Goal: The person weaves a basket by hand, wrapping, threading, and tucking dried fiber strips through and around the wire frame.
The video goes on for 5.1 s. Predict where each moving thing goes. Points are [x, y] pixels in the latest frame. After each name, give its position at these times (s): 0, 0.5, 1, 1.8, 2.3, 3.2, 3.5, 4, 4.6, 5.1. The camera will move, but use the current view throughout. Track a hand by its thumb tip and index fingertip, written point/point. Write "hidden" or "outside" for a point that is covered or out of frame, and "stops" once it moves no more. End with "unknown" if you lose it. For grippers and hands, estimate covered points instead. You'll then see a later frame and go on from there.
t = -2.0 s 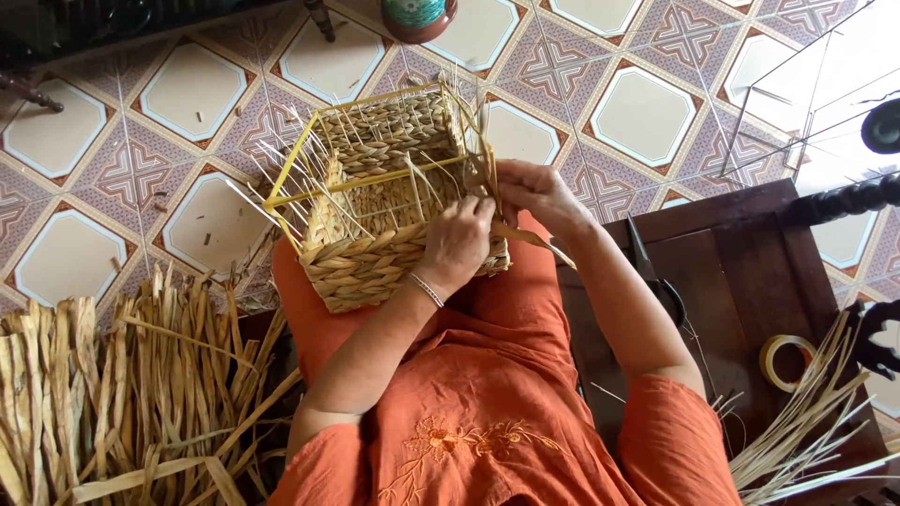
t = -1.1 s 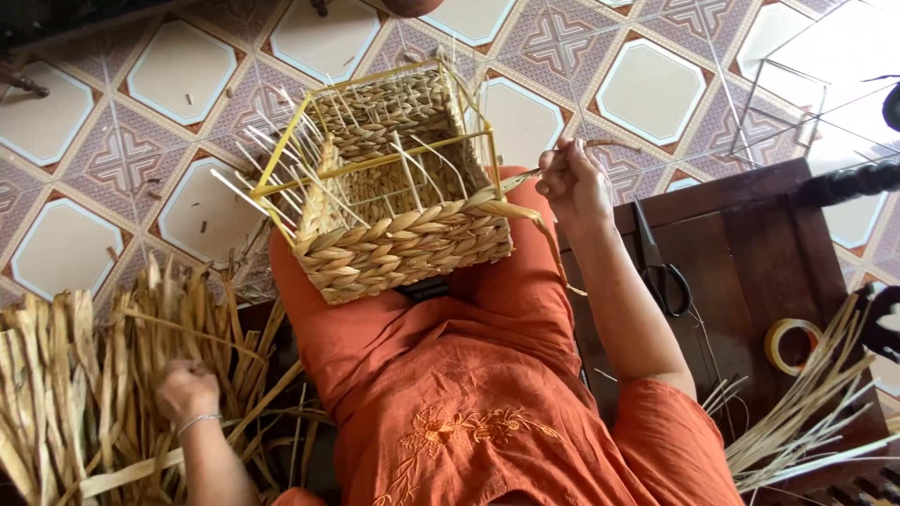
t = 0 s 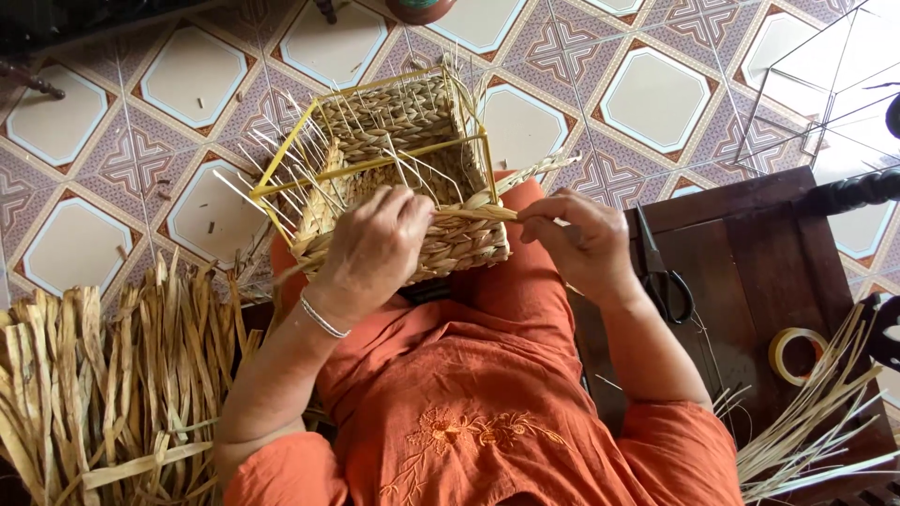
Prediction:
woven basket with yellow wire frame: [382, 183] [384, 174] [382, 179] [383, 176] [390, 178] [380, 162] [422, 148] [424, 166] [433, 166] [441, 179]
long dried fiber strip: [471, 214] [552, 208] [558, 154] [529, 179] [562, 177] [424, 146] [420, 150] [425, 182] [434, 187] [443, 192]
left hand: [425, 208]/[422, 204] [547, 197]/[561, 175] [481, 196]/[479, 181] [483, 203]/[482, 207] [484, 197]/[480, 223] [313, 166]/[313, 191] [292, 172]/[289, 191] [314, 198]/[311, 204] [325, 196]/[317, 207] [326, 199]/[318, 216]
right hand: [526, 222]/[524, 218] [559, 209]/[532, 182] [575, 158]/[571, 141] [517, 197]/[522, 191] [522, 179]/[518, 173] [530, 135]/[533, 140] [537, 129]/[549, 134] [521, 157]/[542, 155] [531, 168]/[552, 172] [537, 173]/[563, 176]

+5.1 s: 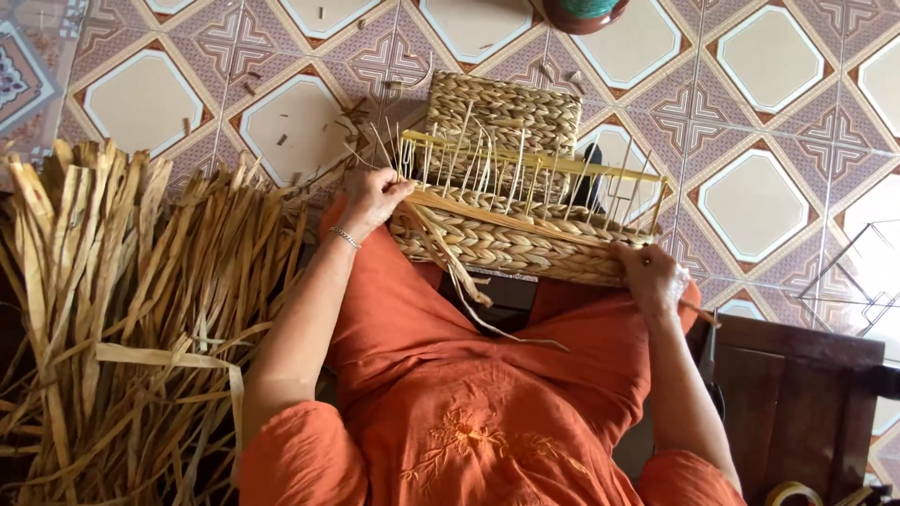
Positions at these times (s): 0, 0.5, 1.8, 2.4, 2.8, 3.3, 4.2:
long dried fiber strip: [520, 225] [515, 227] [570, 181] [559, 219] [554, 230] [552, 238] [549, 238]
left hand: [411, 181]/[396, 193] [406, 195]/[399, 203] [446, 224]/[446, 210] [434, 203]/[430, 196] [429, 179]/[437, 155] [440, 195]/[455, 194] [445, 205]/[444, 203]
right hand: [613, 247]/[635, 261] [627, 250]/[641, 266] [461, 188]/[465, 196] [458, 196]/[483, 201] [459, 206]/[467, 203] [456, 224]/[449, 209] [462, 196]/[483, 200]

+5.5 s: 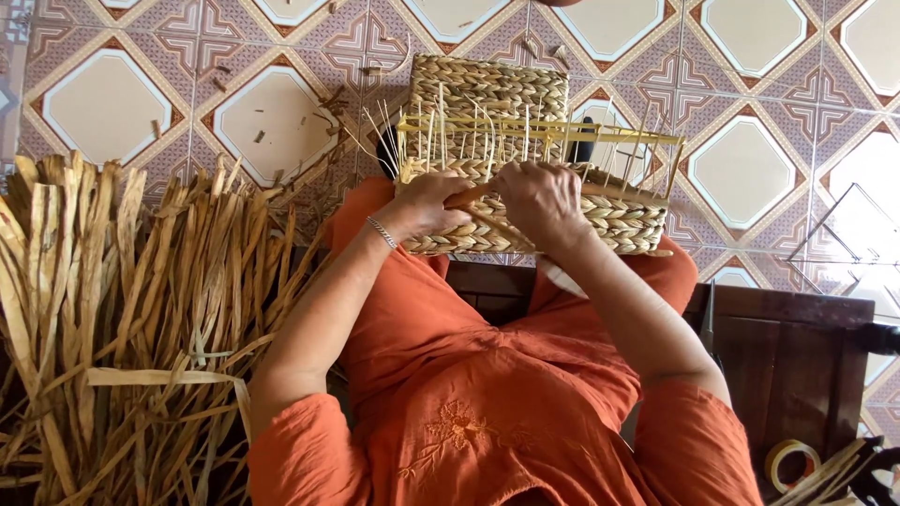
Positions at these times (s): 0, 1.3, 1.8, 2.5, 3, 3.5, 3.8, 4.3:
long dried fiber strip: [577, 187] [544, 209] [549, 214] [537, 203] [540, 213] [546, 211] [547, 212] [574, 206]
left hand: [468, 217]/[460, 207] [452, 172]/[458, 131] [463, 192]/[478, 189] [481, 202]/[479, 183] [480, 176]/[478, 158] [475, 174]/[486, 182] [474, 188]/[495, 185] [480, 189]/[493, 192]
right hand: [506, 176]/[515, 191] [487, 210]/[500, 193] [507, 198]/[512, 204] [500, 194]/[509, 193] [511, 196]/[515, 196] [525, 211]/[532, 193] [522, 211]/[526, 194] [552, 186]/[556, 195]

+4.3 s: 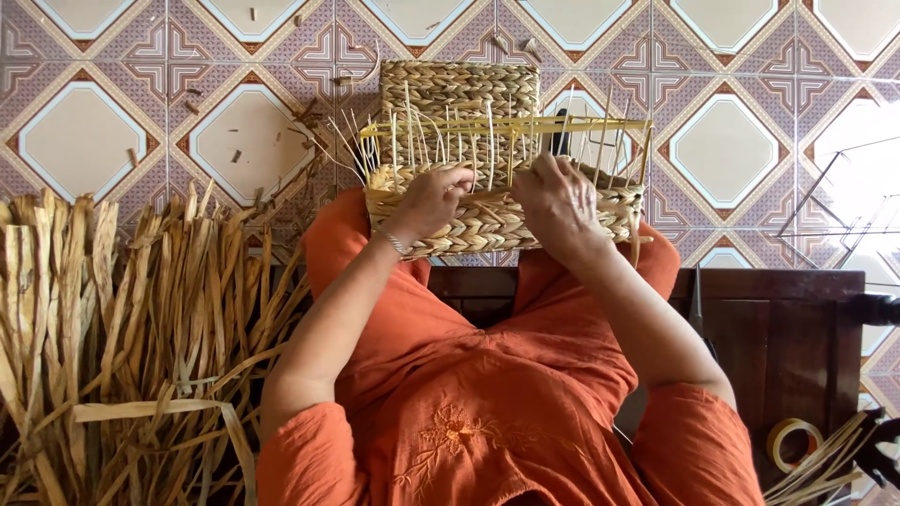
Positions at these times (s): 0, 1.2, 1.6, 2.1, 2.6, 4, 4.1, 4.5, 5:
woven basket with yellow wire frame: [503, 188] [504, 182] [500, 182] [499, 184] [498, 180] [494, 184] [500, 181] [492, 181] [486, 181]
long dried fiber strip: [548, 197] [608, 236] [597, 193] [600, 193] [594, 221] hidden hidden hidden hidden
pale-tipped dried fiber strip: hidden hidden hidden hidden hidden [268, 232] [322, 219] [456, 227] [602, 229]
left hand: [454, 189]/[468, 191] [472, 174]/[466, 144] [480, 175]/[483, 180] [498, 209]/[482, 206] [473, 193]/[478, 180] [255, 239]/[252, 236] [305, 229]/[305, 229] [437, 245]/[437, 232] [465, 184]/[463, 172]
right hand: [523, 179]/[528, 187] [505, 188]/[520, 187] [508, 202]/[507, 206] [511, 183]/[519, 186] [493, 178]/[515, 178] [538, 195]/[542, 196] [523, 198]/[523, 201] [485, 220]/[473, 213] [806, 145]/[801, 129]

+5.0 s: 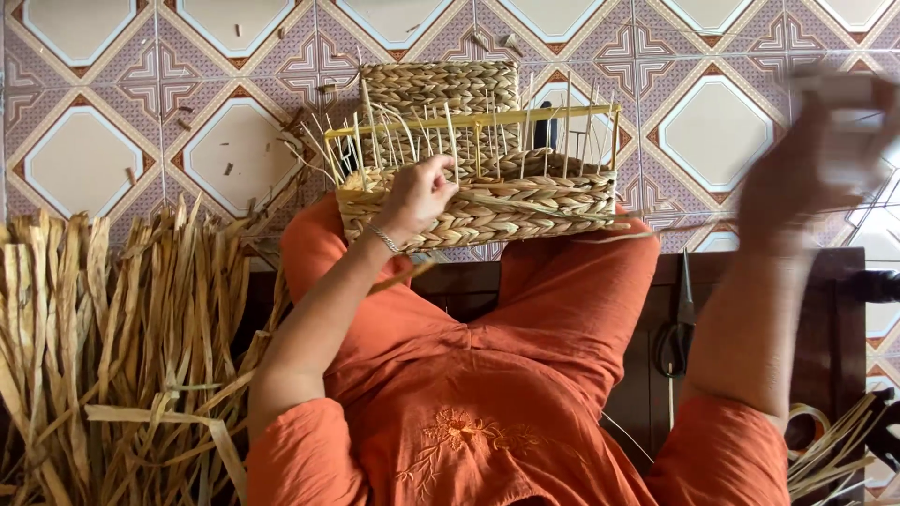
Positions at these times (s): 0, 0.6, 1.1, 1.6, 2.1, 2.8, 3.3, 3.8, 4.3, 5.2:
pale-tipped dried fiber strip: [591, 221] [575, 185] [578, 181] [597, 169] [538, 254] [533, 233] [535, 232] [529, 238] [524, 242] [529, 235]
left hand: [455, 184]/[453, 173] [450, 191]/[457, 181] [454, 166]/[462, 132] [473, 185]/[474, 187] [469, 190]/[468, 193] [464, 137]/[462, 149] [470, 170]/[466, 184] [471, 177]/[465, 193] [481, 176]/[465, 191] [484, 174]/[477, 181]
right hand: [786, 124]/[781, 109] [475, 184]/[487, 181] [488, 212]/[500, 195] [516, 136]/[515, 150] [487, 165]/[476, 158] [509, 169]/[499, 163] [500, 170]/[502, 168] [532, 173]/[531, 172] [528, 177]/[517, 190] [521, 239]/[528, 227]

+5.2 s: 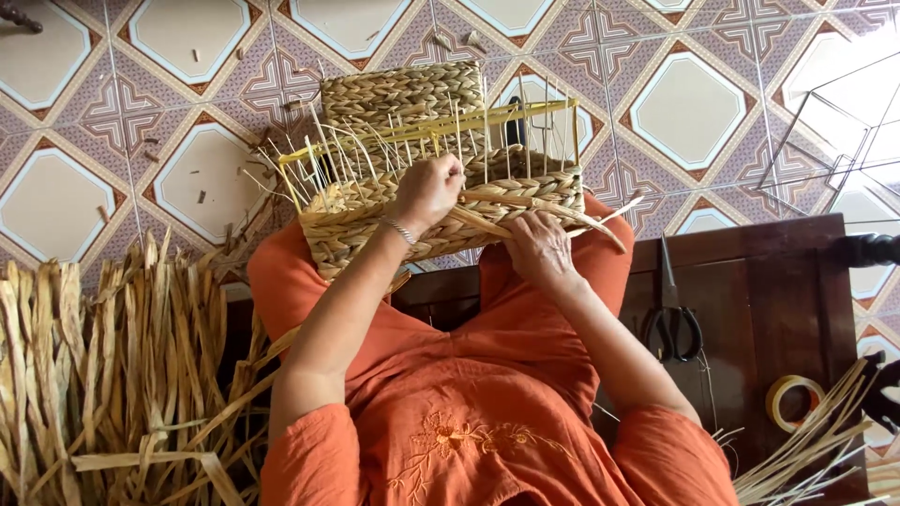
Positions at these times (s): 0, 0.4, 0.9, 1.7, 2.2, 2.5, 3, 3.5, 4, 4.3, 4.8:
pale-tipped dried fiber strip: [513, 233] [528, 175] [500, 175] [521, 199] [541, 187] [523, 181] [521, 174] [522, 193] [521, 185] [520, 179] [546, 174]
wide dried fiber strip: [394, 284] [394, 284] [394, 284] [394, 284] [394, 284] [394, 284] [394, 284] [394, 284] [394, 284] [384, 293] [458, 241]
left hand: [462, 175]/[456, 183] [458, 203]/[475, 183] [472, 198]/[463, 194] [473, 171]/[467, 168] [471, 166]/[472, 173] [483, 184]/[484, 181] [492, 183]/[489, 174] [478, 178]/[475, 180] [439, 233]/[422, 214] [395, 292]/[378, 300] [474, 221]/[467, 229]
right hand: [505, 239]/[510, 226] [523, 172]/[526, 171] [514, 167]/[517, 176] [502, 195]/[514, 193] [539, 187]/[559, 168] [519, 183]/[531, 181] [523, 173]/[529, 178] [505, 186]/[535, 190] [532, 187]/[545, 183] [523, 179]/[527, 183] [493, 220]/[479, 209]

